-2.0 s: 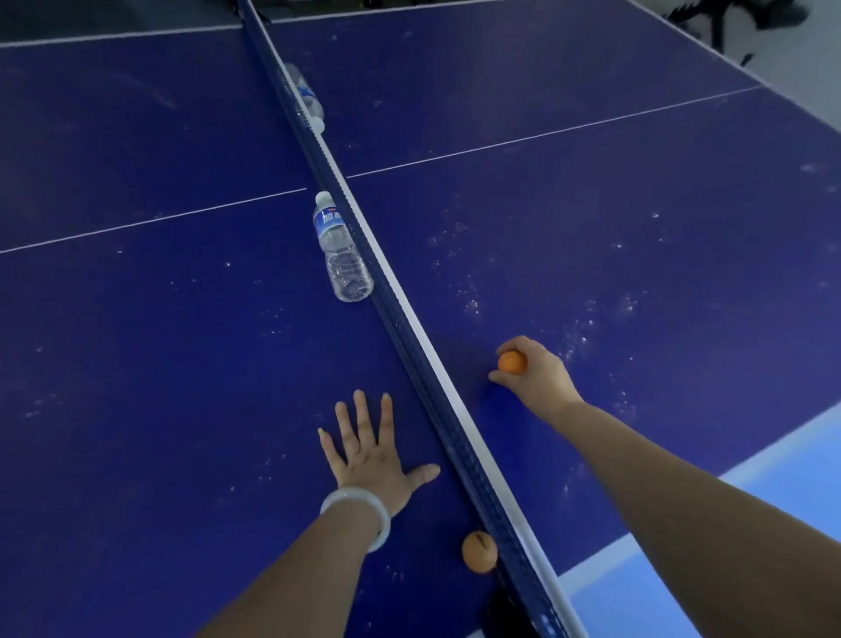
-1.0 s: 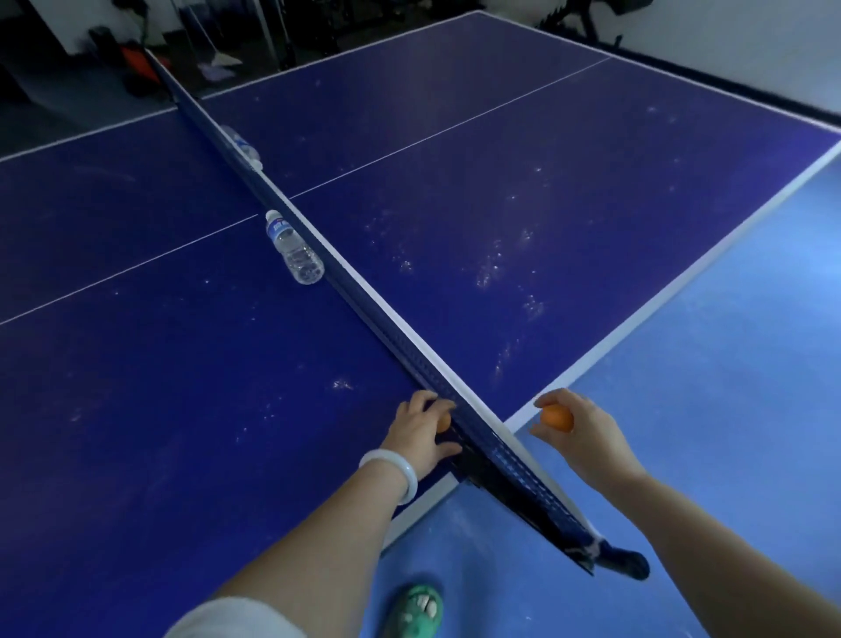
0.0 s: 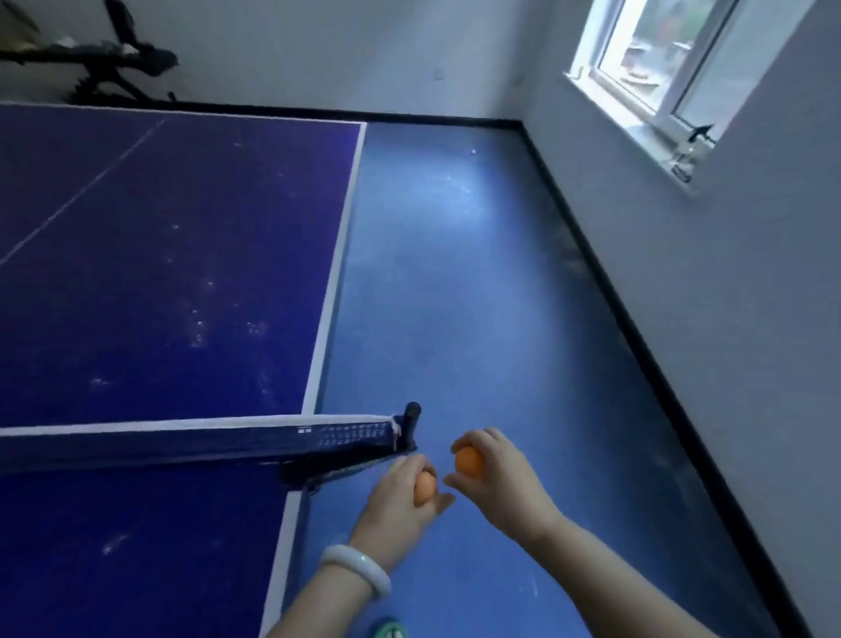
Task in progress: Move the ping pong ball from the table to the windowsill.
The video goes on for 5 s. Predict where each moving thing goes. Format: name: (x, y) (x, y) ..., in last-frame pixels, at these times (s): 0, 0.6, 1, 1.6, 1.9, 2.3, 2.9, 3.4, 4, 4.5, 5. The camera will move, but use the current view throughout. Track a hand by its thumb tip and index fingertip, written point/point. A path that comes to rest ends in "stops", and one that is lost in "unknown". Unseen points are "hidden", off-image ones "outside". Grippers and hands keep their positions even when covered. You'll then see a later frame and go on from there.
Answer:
orange ping pong ball: (469, 462) outside outside hidden hidden hidden outside outside outside outside outside
orange ping pong ball: (423, 487) outside outside hidden hidden hidden outside outside outside outside outside
left hand: (453, 493)/(435, 482) outside outside unknown
right hand: (443, 476)/(452, 453) outside outside unknown

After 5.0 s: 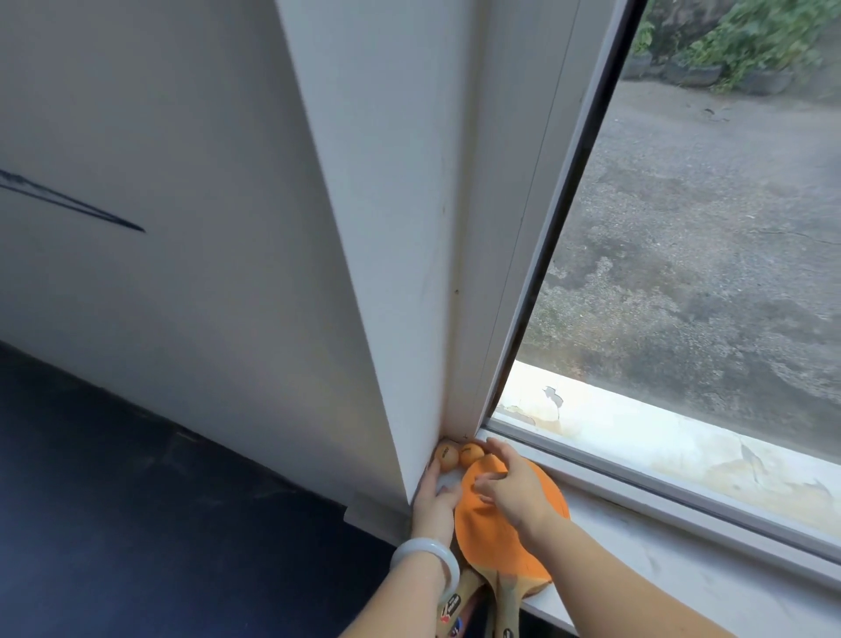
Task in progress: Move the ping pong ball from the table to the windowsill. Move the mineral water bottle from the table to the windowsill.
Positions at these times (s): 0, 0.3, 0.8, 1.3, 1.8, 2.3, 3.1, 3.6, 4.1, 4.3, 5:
left hand: (452, 483)/(437, 458) (455, 500)/(436, 467) (429, 548)/(414, 509) outside unknown
right hand: (480, 490)/(485, 442) (477, 508)/(490, 460) (450, 556)/(460, 504) outside outside unknown

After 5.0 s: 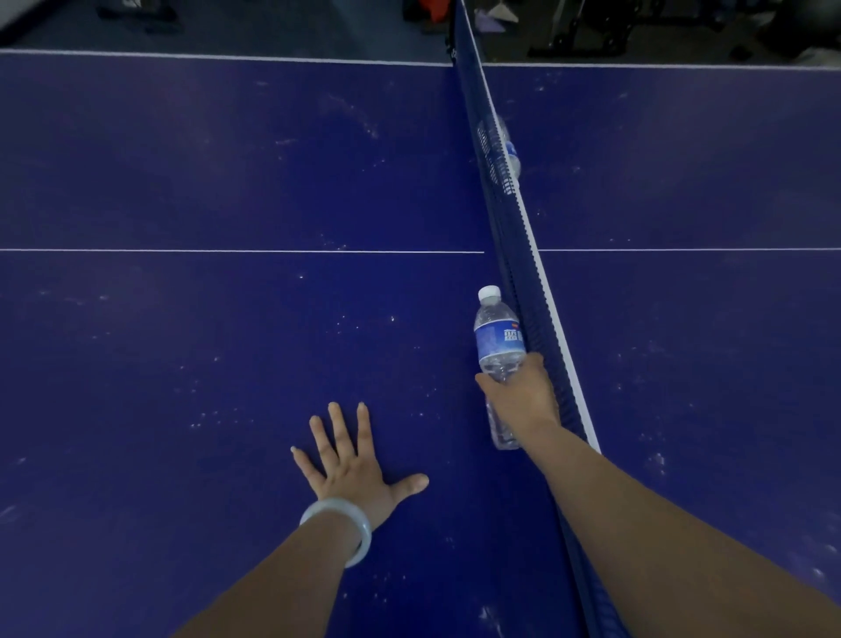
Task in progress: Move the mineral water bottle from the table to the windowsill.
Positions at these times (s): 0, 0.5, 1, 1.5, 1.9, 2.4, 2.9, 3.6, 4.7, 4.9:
clear water bottle with blue label: (502, 367) (500, 507) outside hidden hidden hidden hidden hidden hidden hidden
left hand: (429, 472)/(355, 405) (403, 500)/(359, 422) outside/(428, 631) outside unknown
right hand: (481, 375)/(513, 368) (467, 512)/(514, 515) outside unknown

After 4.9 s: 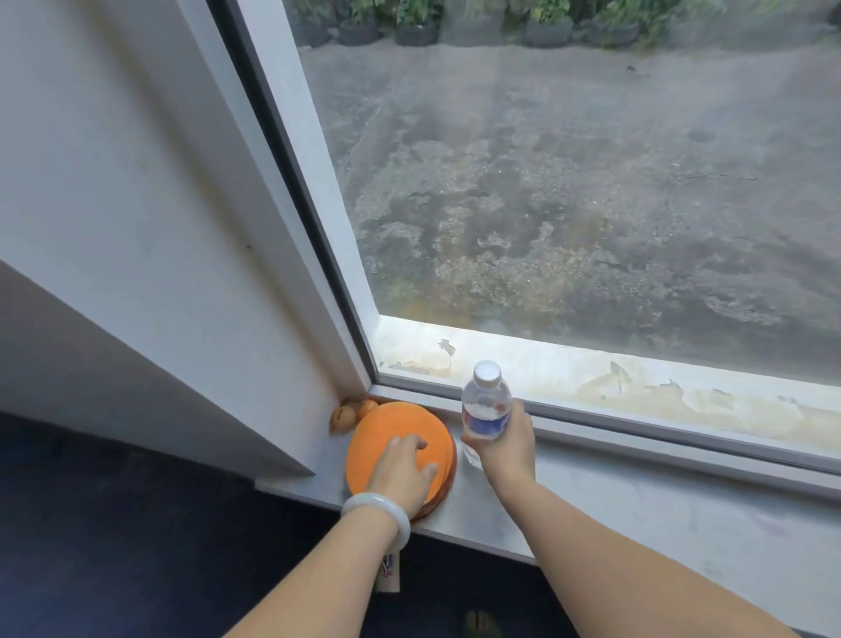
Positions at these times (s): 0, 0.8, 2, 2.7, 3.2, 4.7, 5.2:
clear water bottle with blue label: (485, 416) (483, 425) (471, 438) hidden hidden hidden hidden
left hand: (432, 459)/(422, 439) (435, 462)/(424, 442) (196, 604)/(181, 583) outside unknown
right hand: (462, 434)/(488, 410) (478, 455)/(499, 427) (258, 555)/(265, 515) outside unknown

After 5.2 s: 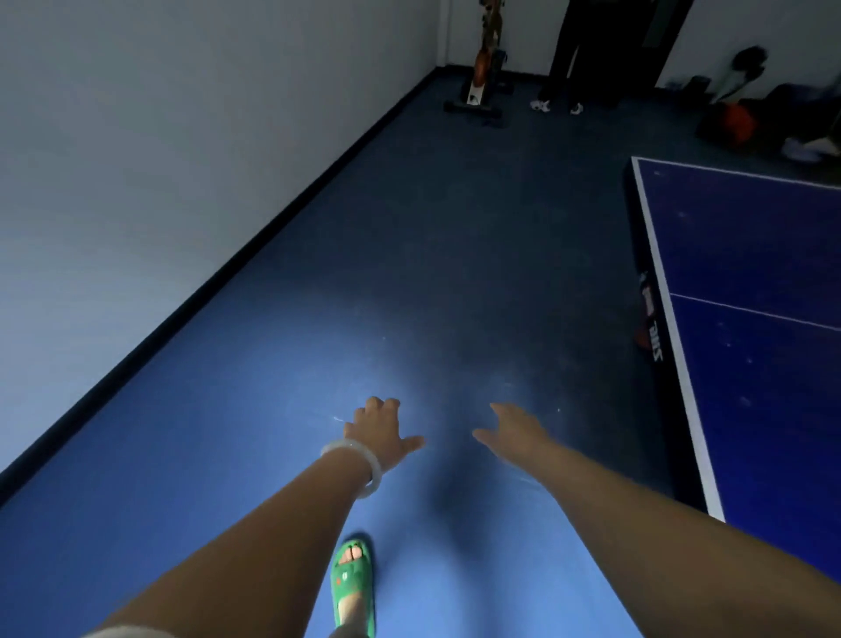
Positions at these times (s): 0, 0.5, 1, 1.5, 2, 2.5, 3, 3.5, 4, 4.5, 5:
left hand: (423, 436)/(395, 403) (419, 274)/(408, 258) (461, 181)/(453, 175) (495, 139)/(493, 137) (578, 121)/(581, 120) (680, 99)/(693, 100) (738, 99)/(754, 102) outside outside outside outside
right hand: (474, 431)/(493, 404) (467, 290)/(488, 285) (499, 194)/(516, 199) (529, 159)/(545, 167) (620, 135)/(633, 139) (703, 120)/(720, 125) (745, 122)/(760, 130) outside outside outside outside

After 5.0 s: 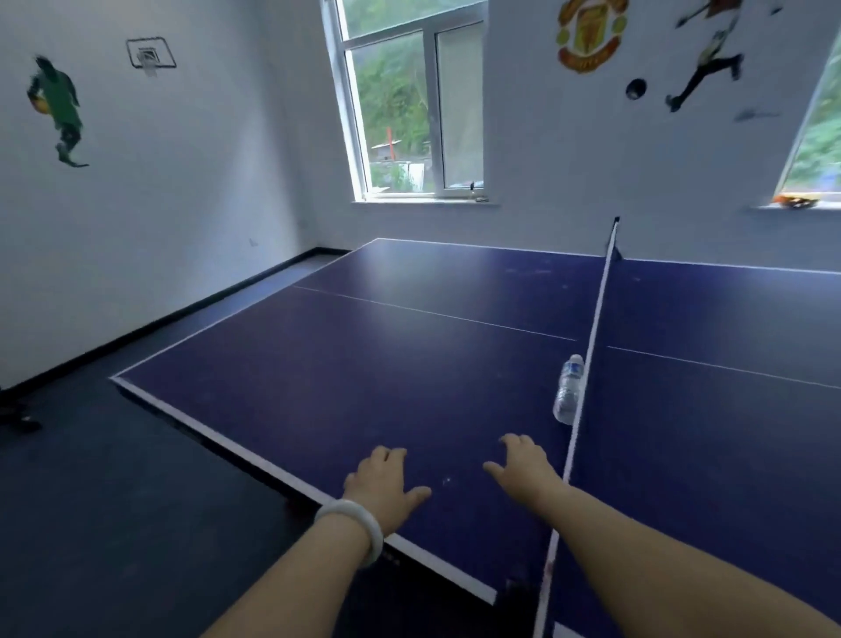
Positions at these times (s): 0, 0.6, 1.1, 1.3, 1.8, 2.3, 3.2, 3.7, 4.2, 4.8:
clear water bottle with blue label: (569, 389) (569, 389) (569, 389) (569, 376) (551, 376) (507, 392) (105, 359) outside outside (82, 284)
left hand: (428, 484)/(402, 447) (451, 413)/(447, 387) (481, 419)/(467, 392) (487, 425)/(464, 389) (488, 425)/(464, 389) (461, 395)/(448, 383) outside outside outside (47, 291)/(49, 292)
right hand: (485, 461)/(505, 438) (512, 414)/(537, 412) (542, 385)/(570, 376) (546, 381)/(583, 375) (538, 382)/(560, 382) (493, 391)/(508, 392) (79, 383)/(97, 374) outside outside (66, 290)/(73, 284)

